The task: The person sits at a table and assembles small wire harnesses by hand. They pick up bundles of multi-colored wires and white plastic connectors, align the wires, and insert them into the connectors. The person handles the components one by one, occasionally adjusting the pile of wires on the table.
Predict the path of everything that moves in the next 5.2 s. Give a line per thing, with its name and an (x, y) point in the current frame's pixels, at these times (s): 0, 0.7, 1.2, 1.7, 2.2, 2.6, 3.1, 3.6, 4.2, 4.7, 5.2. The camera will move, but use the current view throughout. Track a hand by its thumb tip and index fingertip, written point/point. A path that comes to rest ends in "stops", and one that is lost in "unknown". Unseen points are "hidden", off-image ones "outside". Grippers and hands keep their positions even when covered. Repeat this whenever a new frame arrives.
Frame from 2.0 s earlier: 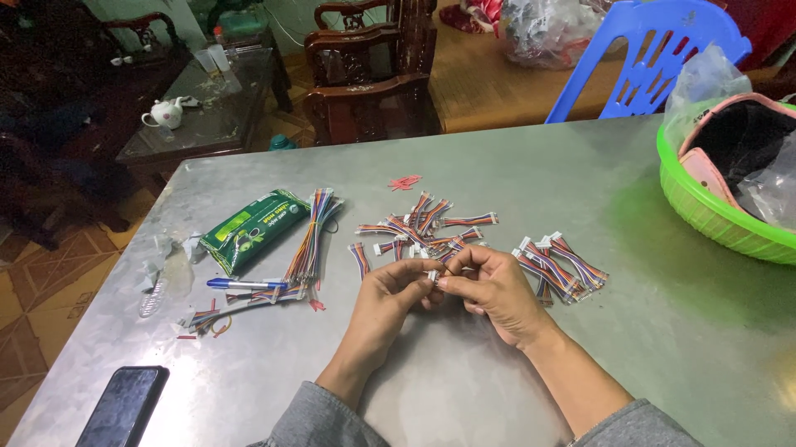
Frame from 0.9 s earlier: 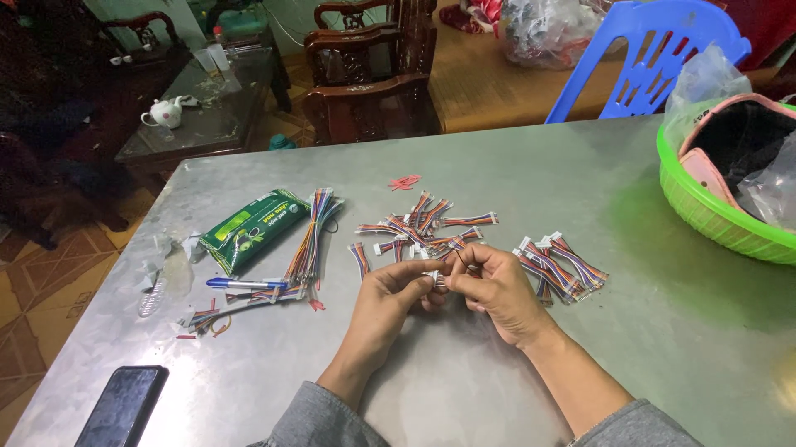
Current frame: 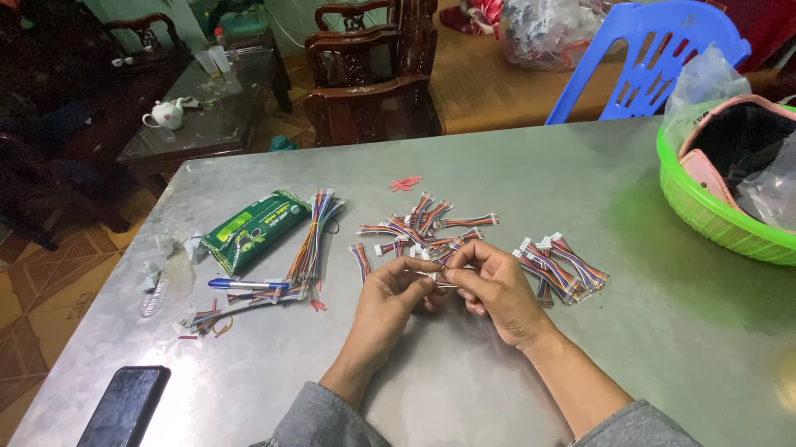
multicolored wire harness: (448, 276) (445, 277) (443, 276) (535, 247) hidden hidden hidden hidden hidden hidden hidden
multicolored wire harness: hidden hidden hidden hidden (453, 249) (427, 263) (425, 237) (447, 256) (443, 259) (444, 260) (460, 258)
left hand: (431, 282)/(439, 266) (432, 283)/(440, 266) (432, 281)/(441, 265) (394, 248)/(399, 241) (408, 257)/(408, 246) (429, 271)/(431, 254) (417, 263)/(421, 261) (444, 283)/(443, 303) (444, 281)/(438, 300) (440, 285)/(437, 302) (452, 290)/(442, 306)
right hand: (445, 277)/(452, 271) (446, 286)/(452, 285) (441, 285)/(450, 283) (516, 244)/(526, 239) (479, 260)/(474, 248) (449, 263)/(442, 254) (449, 259)/(437, 259) (442, 270)/(449, 278) (441, 278)/(449, 283) (445, 277)/(449, 276) (445, 267)/(447, 270)

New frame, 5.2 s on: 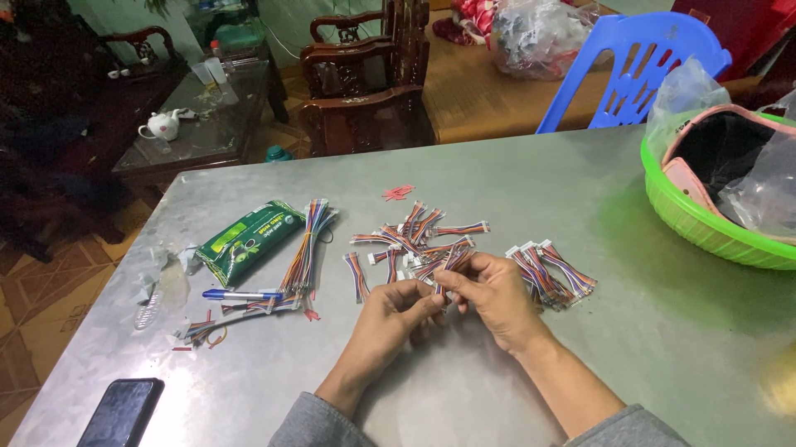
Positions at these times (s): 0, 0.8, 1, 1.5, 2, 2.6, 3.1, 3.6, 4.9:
left hand: (443, 297)/(434, 314) (437, 293)/(440, 301) (415, 305)/(430, 293) (419, 318)/(429, 293) (421, 289)/(420, 287) (422, 279)/(422, 267) (420, 277)/(423, 266) (420, 282)/(426, 271) (428, 293)/(432, 273)
right hand: (437, 275)/(439, 278) (443, 265)/(444, 268) (459, 251)/(459, 259) (456, 260)/(454, 265) (451, 275)/(454, 273) (438, 276)/(439, 269) (433, 287)/(436, 280) (434, 289)/(434, 286) (432, 291)/(440, 286)

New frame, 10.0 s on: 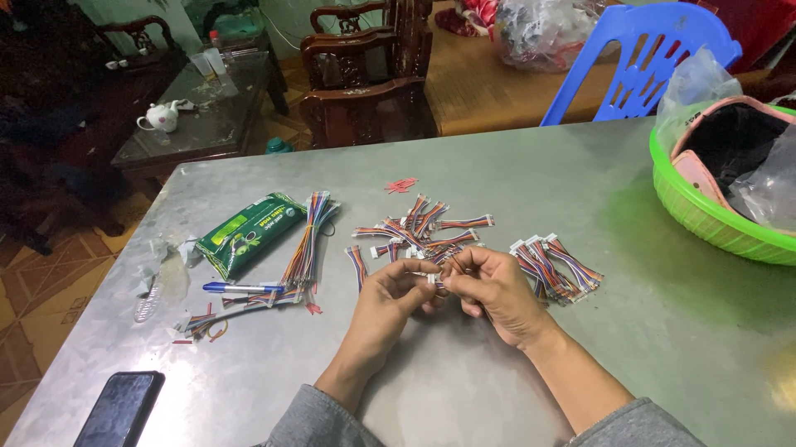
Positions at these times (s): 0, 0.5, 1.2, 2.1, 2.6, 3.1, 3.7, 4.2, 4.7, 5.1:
multicolored wire harness: (453, 268) (453, 269) (449, 271) (451, 269) (449, 271) (445, 276) (447, 271) (447, 271) (443, 281) (443, 281)

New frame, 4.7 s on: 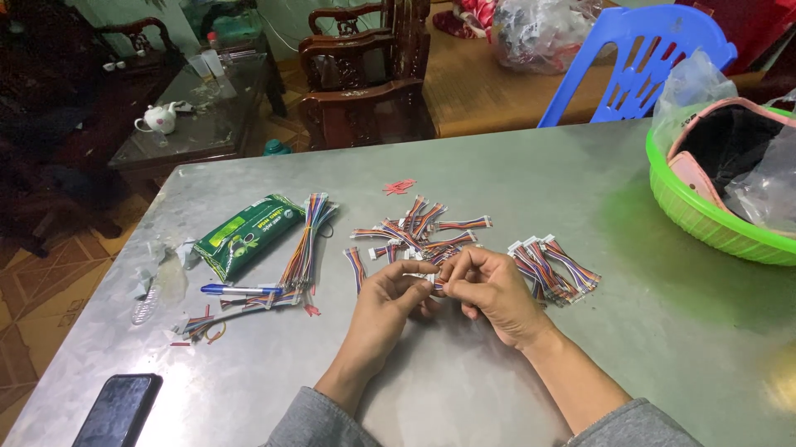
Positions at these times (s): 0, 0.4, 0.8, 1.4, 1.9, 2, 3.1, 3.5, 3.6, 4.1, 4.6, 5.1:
multicolored wire harness: hidden hidden hidden hidden hidden hidden hidden (439, 265) (440, 266) (439, 268) (461, 247) (460, 250)
left hand: (432, 281)/(436, 273) (432, 282)/(439, 273) (433, 282)/(440, 264) (396, 287)/(388, 245) (400, 290)/(399, 265) (395, 285)/(403, 268) (385, 281)/(397, 266) (403, 288)/(403, 275) (405, 287)/(405, 275) (402, 289)/(408, 287) (393, 283)/(398, 271) (457, 296)/(442, 270)
right hand: (442, 287)/(458, 288) (442, 289)/(457, 290) (441, 283)/(453, 281) (466, 247)/(469, 217) (444, 273)/(437, 246) (455, 293)/(458, 258) (448, 295)/(441, 277) (454, 273)/(452, 269) (455, 272)/(452, 266) (464, 272)/(460, 261) (463, 263)/(460, 250) (446, 263)/(449, 268)

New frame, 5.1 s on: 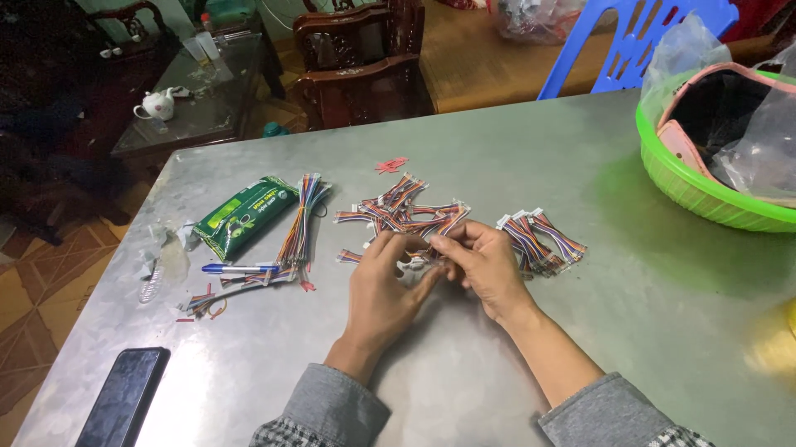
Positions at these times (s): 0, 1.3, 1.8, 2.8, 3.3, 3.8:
multicolored wire harness: (448, 226) (441, 237) (448, 241) (446, 234) (445, 234) (432, 239)
left hand: (442, 269)/(427, 245) (433, 263)/(437, 273) (414, 282)/(406, 276) (415, 251)/(417, 237) (416, 247)/(419, 242) (410, 247)/(416, 232)
right hand: (434, 239)/(437, 244) (430, 237)/(435, 245) (439, 236)/(441, 235) (428, 251)/(435, 245) (425, 253)/(432, 246) (422, 255)/(425, 250)

